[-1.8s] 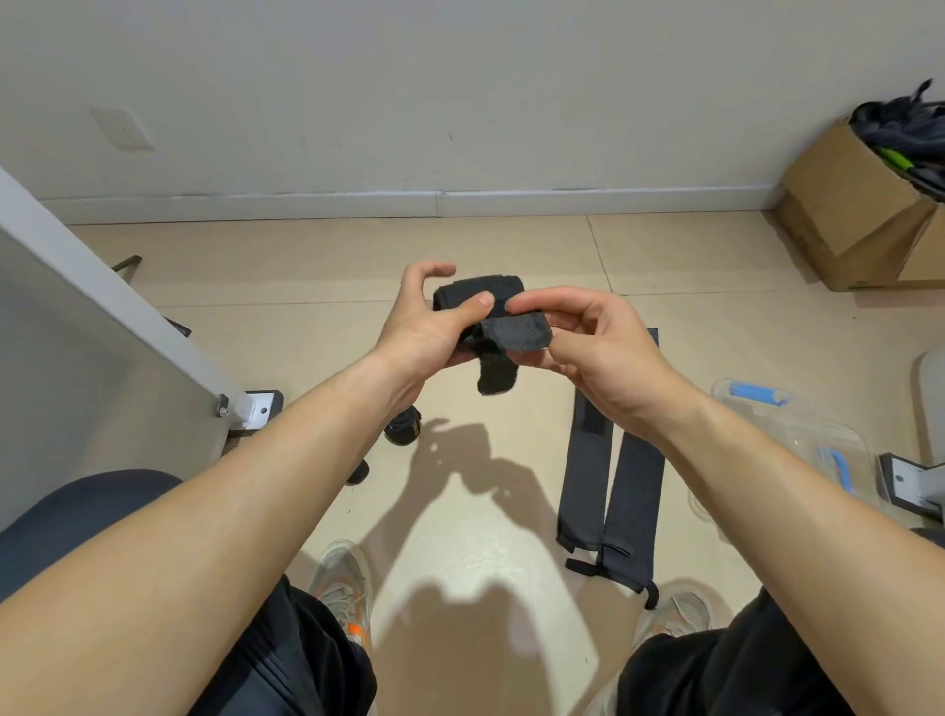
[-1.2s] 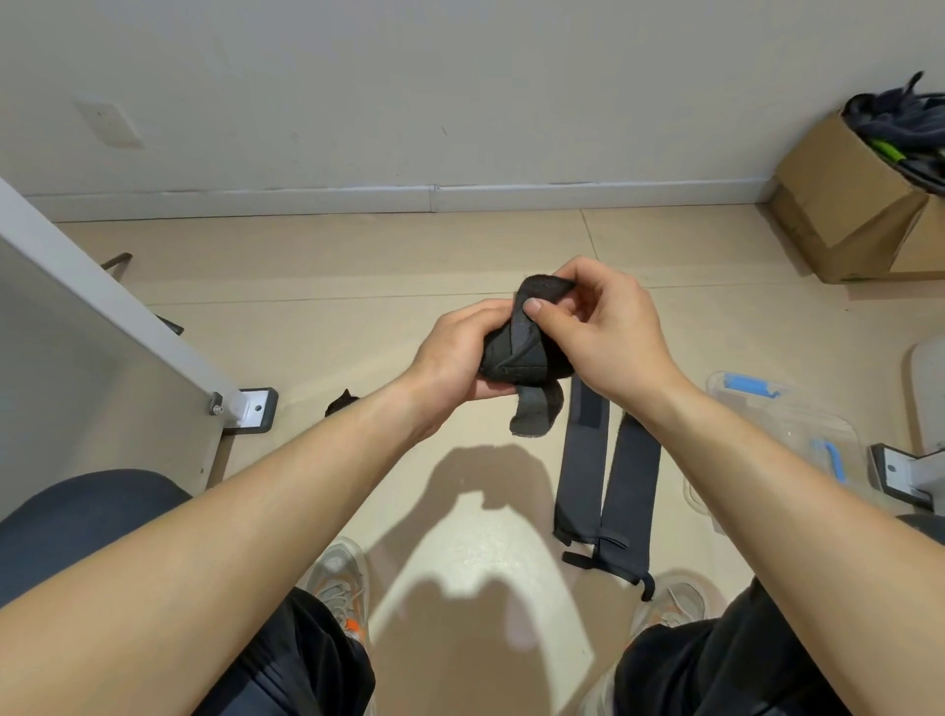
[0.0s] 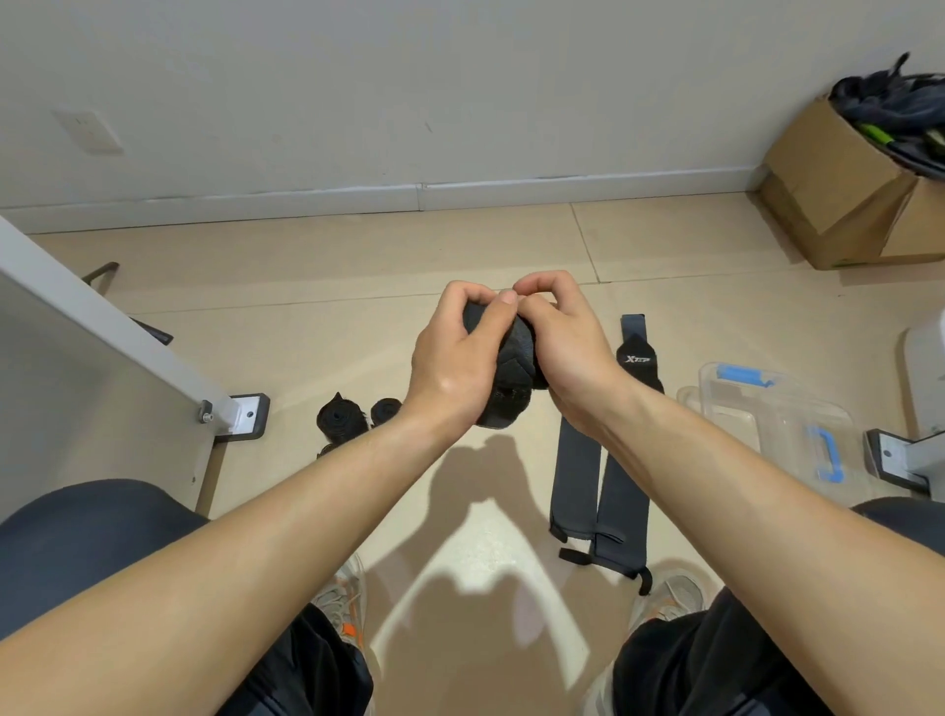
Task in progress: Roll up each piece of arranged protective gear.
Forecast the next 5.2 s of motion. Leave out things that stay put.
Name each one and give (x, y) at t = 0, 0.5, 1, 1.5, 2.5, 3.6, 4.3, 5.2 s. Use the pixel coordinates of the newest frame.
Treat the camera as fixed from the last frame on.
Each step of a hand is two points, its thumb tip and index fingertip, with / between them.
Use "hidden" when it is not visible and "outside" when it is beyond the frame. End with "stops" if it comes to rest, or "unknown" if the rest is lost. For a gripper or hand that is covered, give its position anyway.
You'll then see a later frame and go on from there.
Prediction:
black wrist wrap: (508, 354) (509, 363) (447, 315) (460, 300) (501, 338) (446, 423) (401, 455) (381, 457)
left hand: (510, 296)/(504, 303) (499, 294)/(500, 322) (416, 288)/(440, 296) (418, 254)/(426, 291) (462, 296)/(481, 326) (415, 386)/(443, 403) (373, 431)/(390, 446) (374, 492)/(383, 485)
right hand: (515, 302)/(514, 291) (516, 301)/(514, 313) (474, 346)/(490, 332) (485, 336)/(469, 326) (489, 335)/(498, 304) (419, 381)/(441, 409) (393, 445)/(403, 452) (412, 452)/(424, 452)

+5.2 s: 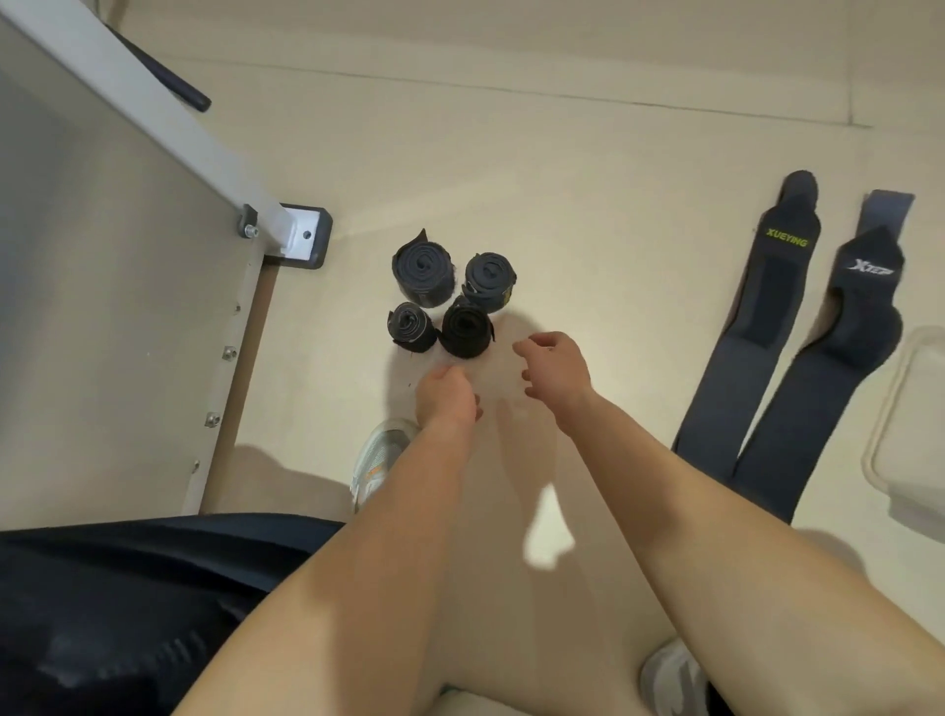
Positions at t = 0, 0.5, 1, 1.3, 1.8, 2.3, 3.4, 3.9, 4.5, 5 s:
black wrist wrap with yellow lettering: (750, 340) (750, 340) (755, 340) (763, 333) (790, 355) (837, 324) (858, 207) outside (843, 229) (860, 196)
left hand: (457, 381)/(471, 375) (680, 439)/(663, 424) (704, 445)/(685, 446) (705, 436)/(702, 430) (756, 341)/(768, 351) outside unknown
right hand: (516, 341)/(529, 340) (746, 435)/(737, 420) (751, 431)/(738, 426) (759, 429)/(752, 418) (870, 411)/(841, 365) outside unknown

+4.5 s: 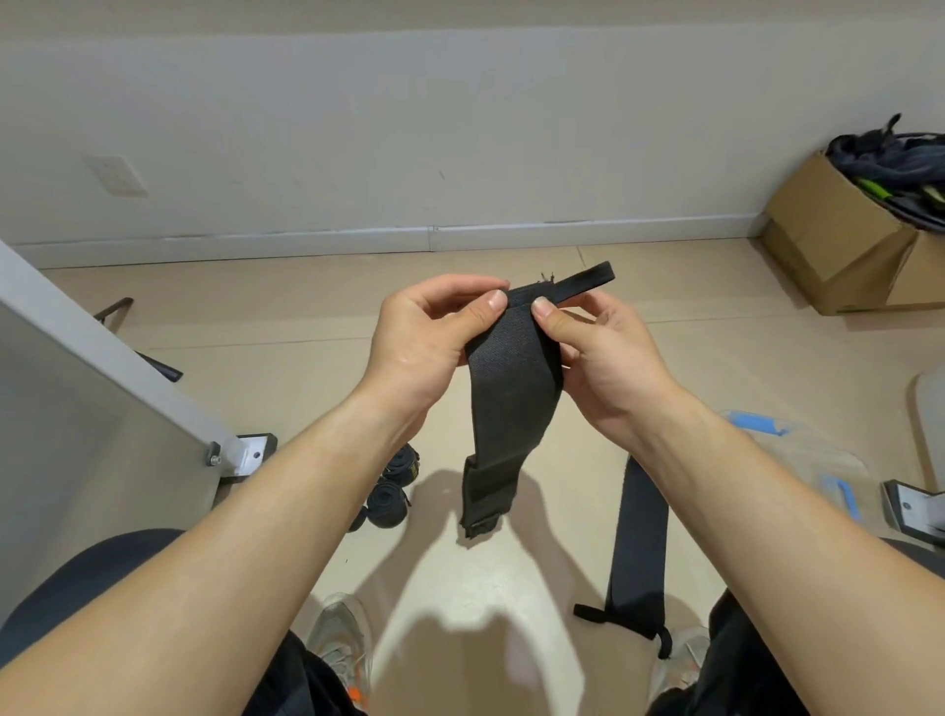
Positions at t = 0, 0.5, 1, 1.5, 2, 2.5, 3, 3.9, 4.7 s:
black wrist wrap with yellow lettering: (509, 406) (513, 392) (502, 405) (492, 401) (501, 418) (503, 415) (522, 410) (533, 397) (533, 403)
left hand: (502, 301)/(508, 291) (504, 298)/(501, 287) (492, 297)/(490, 289) (501, 308)/(501, 299) (507, 323)/(508, 311) (519, 331)/(510, 306) (510, 328)/(505, 320) (519, 330)/(520, 330) (507, 343)/(511, 312)
right hand: (534, 307)/(528, 300) (555, 293)/(559, 285) (548, 312)/(529, 303) (535, 298)/(569, 304) (517, 325)/(525, 326) (520, 315)/(525, 332) (519, 322)/(531, 319) (519, 326)/(519, 315) (521, 310)/(520, 321)

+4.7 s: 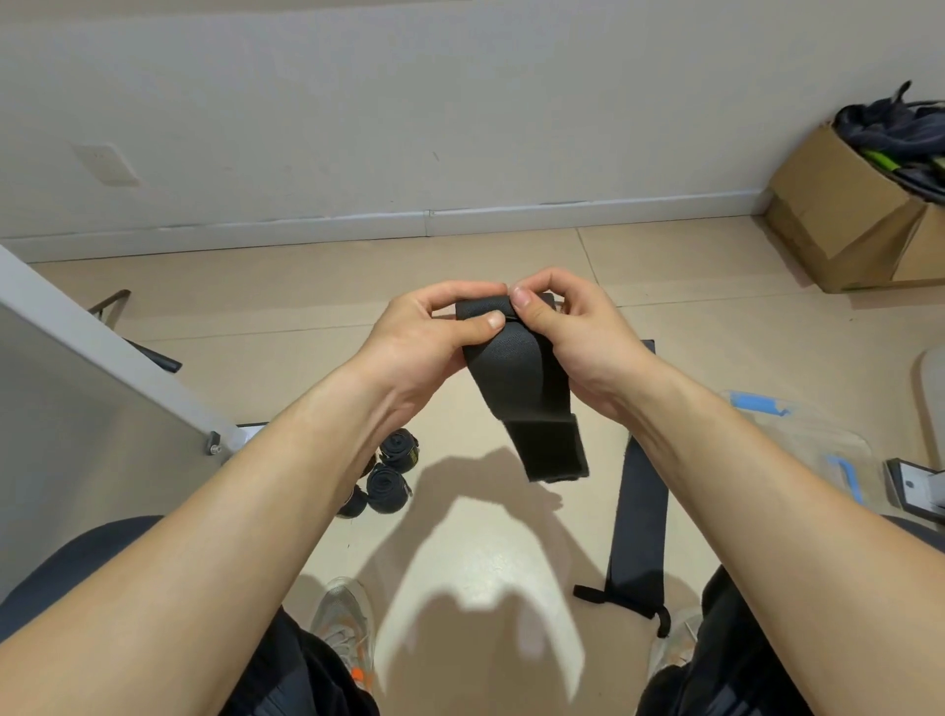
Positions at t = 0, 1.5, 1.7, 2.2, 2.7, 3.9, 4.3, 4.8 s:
black wrist wrap with yellow lettering: (526, 387) (485, 399) (509, 388) (487, 378) (497, 374) (510, 377) (494, 375) (496, 372)
left hand: (496, 326)/(501, 294) (491, 314)/(492, 296) (497, 321)/(496, 291) (498, 305)/(493, 294) (497, 289)/(513, 310) (497, 303)/(487, 286) (498, 293)/(494, 282) (487, 284)/(492, 284)
right hand: (511, 292)/(510, 303) (504, 296)/(495, 297) (516, 272)/(495, 305) (504, 286)/(503, 291) (502, 292)/(502, 292) (515, 270)/(507, 298) (512, 260)/(500, 283) (505, 286)/(497, 290)

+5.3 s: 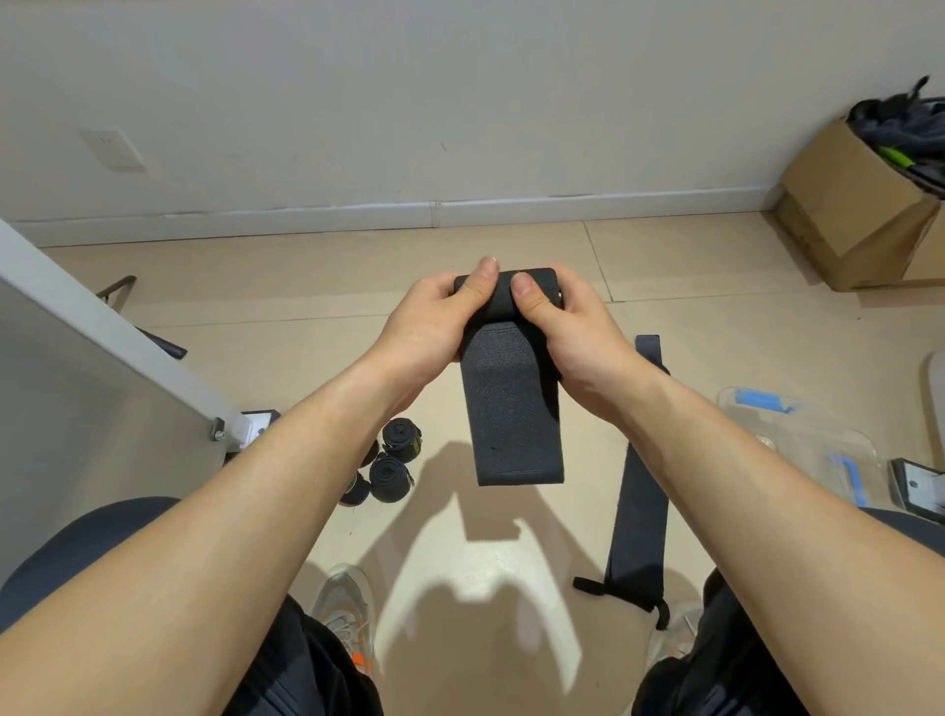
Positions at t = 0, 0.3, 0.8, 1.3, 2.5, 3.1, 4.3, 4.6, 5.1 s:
black wrist wrap with yellow lettering: (511, 369) (506, 370) (497, 365) (511, 370) (512, 351) (469, 318) (508, 356) (512, 348) (517, 343)
left hand: (509, 252)/(513, 295) (507, 290)/(499, 281) (508, 290)/(501, 287) (495, 274)/(500, 299) (515, 299)/(492, 281) (429, 245)/(444, 273) (532, 316)/(508, 277) (516, 272)/(517, 301) (514, 295)/(503, 278)
right hand: (507, 279)/(507, 289) (517, 255)/(483, 287) (517, 257)/(502, 289) (509, 284)/(509, 279) (526, 256)/(488, 289) (500, 287)/(501, 335) (529, 262)/(492, 297) (517, 275)/(508, 285) (525, 264)/(500, 279)

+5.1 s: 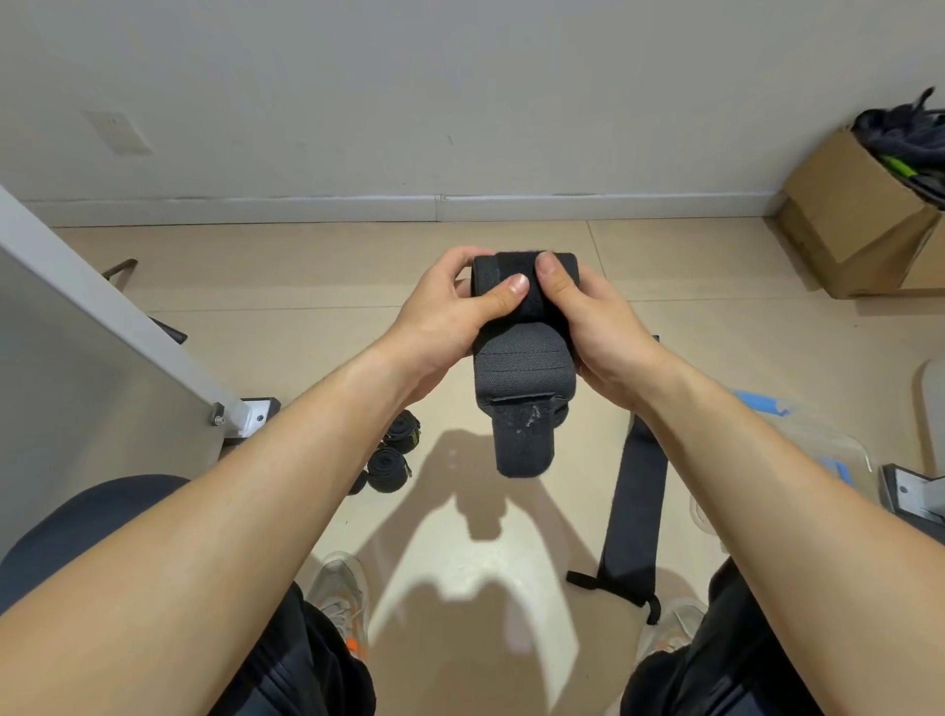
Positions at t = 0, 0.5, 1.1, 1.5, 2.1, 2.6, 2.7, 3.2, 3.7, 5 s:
black wrist wrap with yellow lettering: (523, 334) (488, 310) (486, 282) (473, 283) (485, 295) (535, 314) (537, 312) (537, 298) (540, 303) (492, 300)
left hand: (522, 285)/(510, 269) (490, 250)/(491, 269) (484, 246)/(461, 237) (464, 240)/(450, 243) (482, 262)/(472, 248) (517, 293)/(549, 293) (511, 257)/(549, 292) (557, 311)/(526, 262) (559, 324)/(526, 251) (498, 275)/(475, 276)
right hand: (533, 255)/(507, 270) (509, 294)/(528, 288) (509, 309)/(498, 338) (520, 335)/(515, 303) (509, 324)/(509, 324) (559, 266)/(566, 269) (562, 263)/(567, 266) (561, 262)/(575, 276) (550, 265)/(577, 283) (525, 313)/(516, 310)

